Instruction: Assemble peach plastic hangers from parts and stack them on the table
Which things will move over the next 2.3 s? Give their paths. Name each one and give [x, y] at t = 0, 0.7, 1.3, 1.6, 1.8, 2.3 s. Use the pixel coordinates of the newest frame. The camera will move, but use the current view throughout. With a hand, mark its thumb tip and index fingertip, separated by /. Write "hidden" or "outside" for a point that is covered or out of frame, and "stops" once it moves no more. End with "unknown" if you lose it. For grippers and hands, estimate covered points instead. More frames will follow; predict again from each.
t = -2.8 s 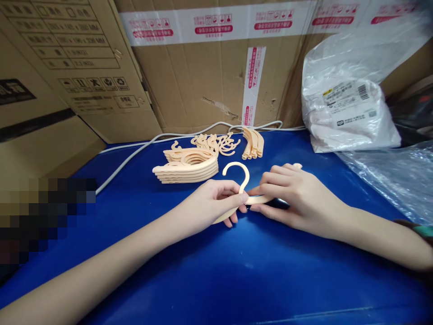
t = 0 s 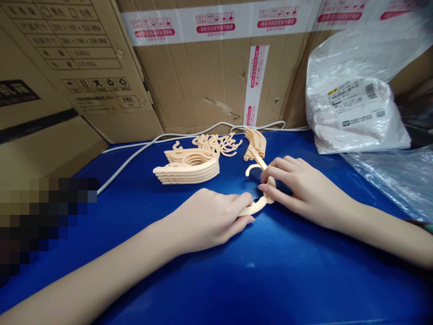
peach plastic folding hanger: [264, 194] [263, 194] [261, 190] [260, 192] [260, 192] [256, 191]
left hand: [251, 221]/[241, 215] [248, 220]/[241, 216] [244, 206]/[244, 205] [242, 206]/[247, 204] [240, 203]/[250, 202] [243, 202]/[239, 194]
right hand: [262, 188]/[264, 190] [271, 185]/[256, 180] [273, 184]/[257, 182] [269, 185]/[257, 185] [272, 185]/[257, 185] [259, 204]/[250, 176]

